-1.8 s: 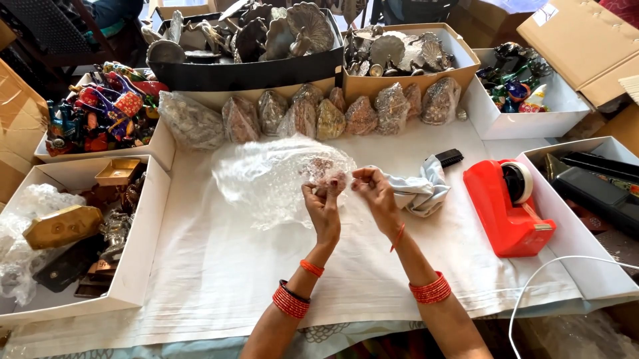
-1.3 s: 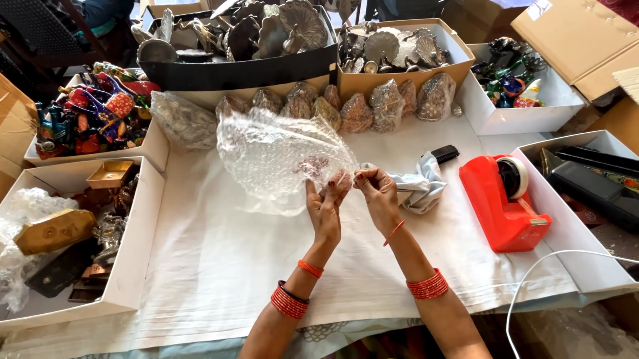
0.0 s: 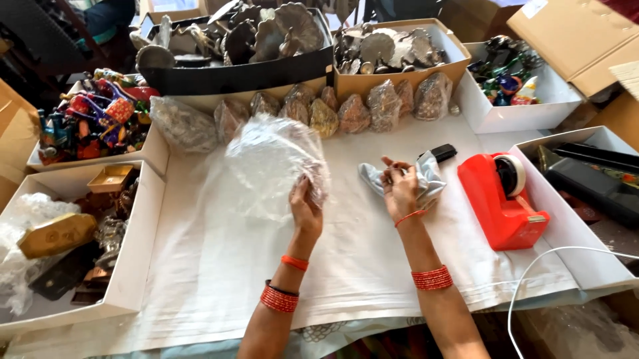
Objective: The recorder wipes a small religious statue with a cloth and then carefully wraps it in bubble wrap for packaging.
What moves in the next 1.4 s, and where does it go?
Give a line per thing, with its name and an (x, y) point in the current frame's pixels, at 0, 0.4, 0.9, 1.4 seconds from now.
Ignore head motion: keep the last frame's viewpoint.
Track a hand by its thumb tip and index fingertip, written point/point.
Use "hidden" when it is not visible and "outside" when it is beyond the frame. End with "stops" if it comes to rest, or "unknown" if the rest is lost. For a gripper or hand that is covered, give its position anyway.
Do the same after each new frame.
larger bubble wrap sheet: (277, 168) (301, 177) (294, 175) (313, 153)
left hand: (304, 181)/(306, 172) (322, 197)/(323, 173) (329, 205)/(330, 208) (316, 193)/(317, 180)
right hand: (397, 166)/(401, 164) (385, 167)/(376, 168) (344, 196)/(355, 161) (386, 165)/(383, 165)

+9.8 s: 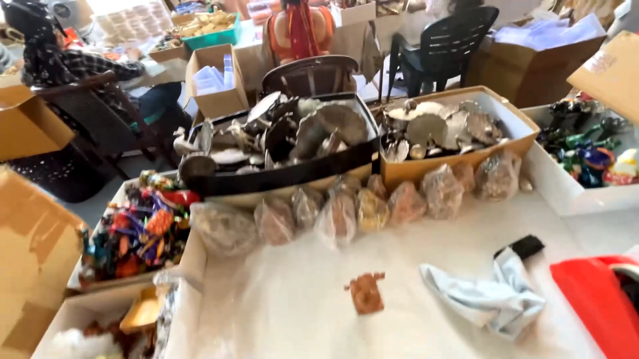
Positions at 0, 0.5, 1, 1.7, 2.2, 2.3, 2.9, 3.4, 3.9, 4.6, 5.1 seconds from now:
small bubble wrap scrap: hidden hidden (365, 296) (376, 281) (320, 285) (334, 292) (301, 264) (302, 257) (309, 263) (306, 234) (287, 252)

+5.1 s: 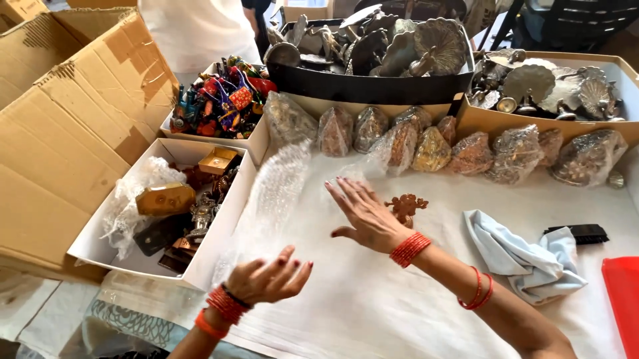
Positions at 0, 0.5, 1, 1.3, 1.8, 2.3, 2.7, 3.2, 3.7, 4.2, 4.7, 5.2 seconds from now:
small copper-brown statue: (404, 210) (404, 210) (404, 210) (404, 210) (404, 210) (404, 210) (404, 210) (404, 210) (406, 208) (408, 211) (405, 194) (488, 178)
larger bubble wrap sheet: (270, 199) (228, 165) (386, 169) (418, 172) (428, 169) (416, 189) (408, 204) (416, 195) (418, 195) (420, 201) (414, 190) (477, 166)
left hand: (292, 260)/(293, 260) (247, 209)/(227, 176) (358, 182)/(346, 138) (400, 179)/(393, 140) (398, 181)/(403, 161) (405, 199)/(394, 164) (380, 206)/(376, 176) (402, 223)/(405, 173) (407, 231)/(400, 178) (410, 231)/(405, 190) (417, 226)/(406, 183) (425, 158)/(434, 169)
right hand: (329, 237)/(331, 183) (263, 209)/(276, 169) (447, 186)/(440, 152) (458, 189)/(477, 159) (473, 187)/(486, 176) (453, 208)/(453, 183) (449, 209)/(447, 185) (430, 227)/(452, 181) (429, 220)/(445, 182) (431, 220)/(447, 181) (422, 238)/(427, 209) (494, 187)/(498, 175)

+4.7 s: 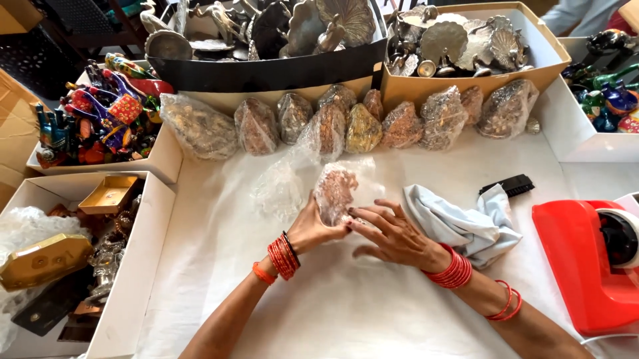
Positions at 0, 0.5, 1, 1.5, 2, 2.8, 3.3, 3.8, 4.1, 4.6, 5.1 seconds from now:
small copper-brown statue: (335, 194) (411, 165) (416, 150) (384, 180) (356, 210) (348, 215) (362, 216) (365, 214) (359, 215) (359, 208) (365, 208)
larger bubble wrap sheet: (341, 191) (398, 157) (398, 145) (367, 166) (350, 202) (344, 205) (353, 204) (356, 206) (348, 206) (344, 201) (355, 204)
left hand: (351, 233)/(332, 186) (342, 163)/(356, 167) (349, 169)/(354, 169) (337, 170)/(352, 166) (339, 209)/(326, 202) (340, 222)/(336, 197) (346, 243)/(354, 205) (351, 232)/(351, 196) (343, 227)/(341, 191) (349, 224)/(313, 180) (333, 220)/(322, 177)
right hand: (358, 245)/(356, 217) (417, 179)/(418, 164) (432, 167)/(435, 151) (393, 194)/(399, 182) (358, 228)/(370, 207) (356, 238)/(345, 214) (365, 221)/(356, 205) (358, 220)/(376, 202) (347, 240)/(361, 207) (358, 234)/(352, 222) (368, 229)/(367, 217)

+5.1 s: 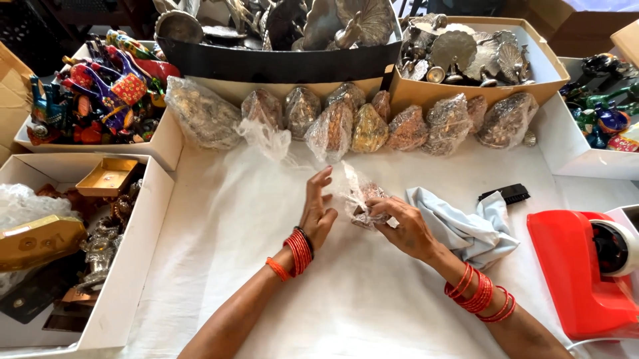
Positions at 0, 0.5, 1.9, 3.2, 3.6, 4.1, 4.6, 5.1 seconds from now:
small copper-brown statue: (368, 204) (358, 216) (364, 218) (341, 197) (343, 199) (341, 201) (349, 210) (342, 206)
larger bubble wrap sheet: (362, 199) (356, 209) (360, 209) (343, 196) (345, 198) (344, 199) (344, 208) (345, 205)
left hand: (339, 213)/(333, 169) (346, 204)/(344, 200) (360, 234)/(369, 223) (350, 215)/(364, 204) (356, 222)/(361, 211) (359, 231)/(356, 200) (360, 242)/(360, 207) (358, 238)/(352, 199)
right hand: (373, 225)/(375, 213) (368, 236)/(365, 229) (378, 227)/(373, 217) (355, 242)/(356, 230) (358, 239)/(359, 227) (379, 215)/(405, 176) (386, 206)/(381, 203) (400, 196)/(398, 182)

